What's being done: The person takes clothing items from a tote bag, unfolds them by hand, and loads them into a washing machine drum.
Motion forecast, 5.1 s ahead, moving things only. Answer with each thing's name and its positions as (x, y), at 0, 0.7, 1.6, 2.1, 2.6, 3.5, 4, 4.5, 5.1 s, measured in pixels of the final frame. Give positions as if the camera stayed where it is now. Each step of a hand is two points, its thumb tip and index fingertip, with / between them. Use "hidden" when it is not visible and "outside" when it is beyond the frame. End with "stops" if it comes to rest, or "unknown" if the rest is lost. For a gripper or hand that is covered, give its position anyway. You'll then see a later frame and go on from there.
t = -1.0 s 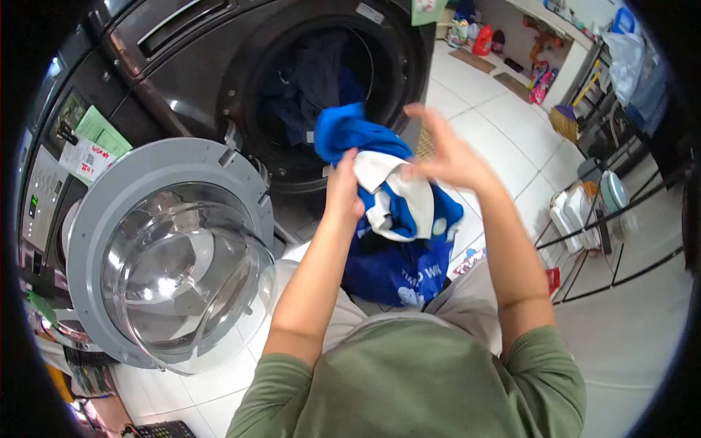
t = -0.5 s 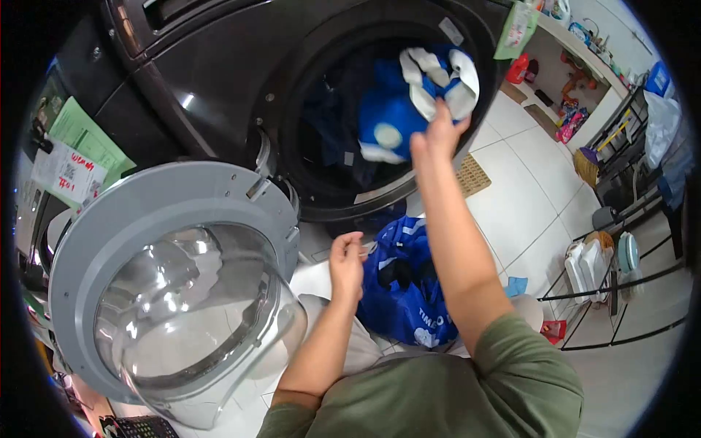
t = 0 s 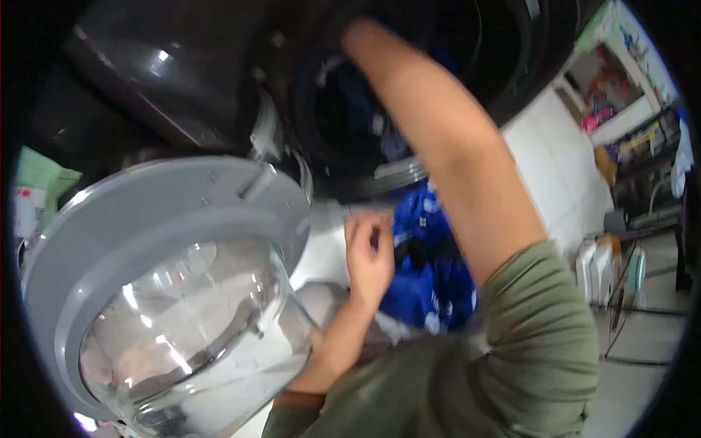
blue tote bag with white print: (425, 263) (424, 267) (434, 260) (443, 254) (464, 245) (468, 250) (523, 283) (538, 218) (570, 184)
left hand: (385, 227)/(389, 222) (393, 331)/(396, 318) (386, 314)/(387, 307) (415, 314)/(417, 304) (393, 250)/(371, 252) (405, 281)/(395, 277) (577, 231)/(571, 206) (481, 207)/(471, 180) (354, 211)/(349, 200)
right hand: (301, 58)/(302, 43) (430, 344)/(425, 346) (466, 250)/(483, 230) (445, 277)/(450, 267) (460, 254)/(458, 241) (539, 229)/(527, 221) (601, 252)/(586, 233) (652, 190)/(649, 183) (547, 212)/(562, 189)

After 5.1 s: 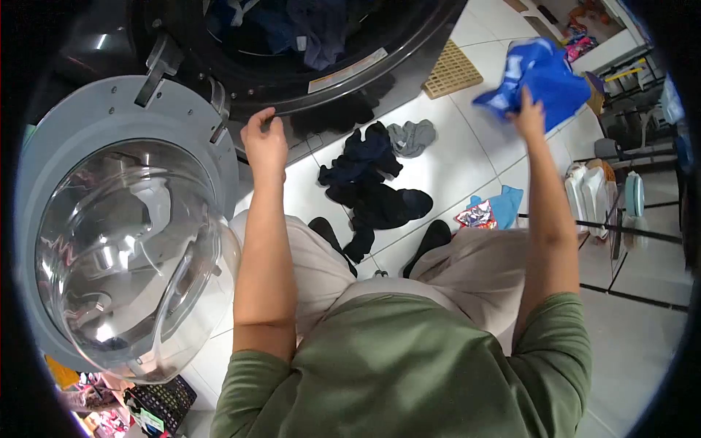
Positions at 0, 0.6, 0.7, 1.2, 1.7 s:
blue tote bag with white print: (537, 83) (487, 101) stops
dark navy garment: (357, 159) (409, 102) (452, 82) (461, 133) (461, 133)
small gray garment: (412, 138) (412, 138) (412, 138) (408, 140) (417, 94)
left hand: (277, 121)/(273, 114) (290, 108)/(292, 102) (289, 107)/(291, 100) (298, 106)/(300, 100) (365, 125)/(336, 88)
right hand: (514, 115)/(527, 89) (449, 81)/(453, 76) (486, 72)/(489, 65) (420, 164)/(426, 154) (432, 110)/(441, 102)

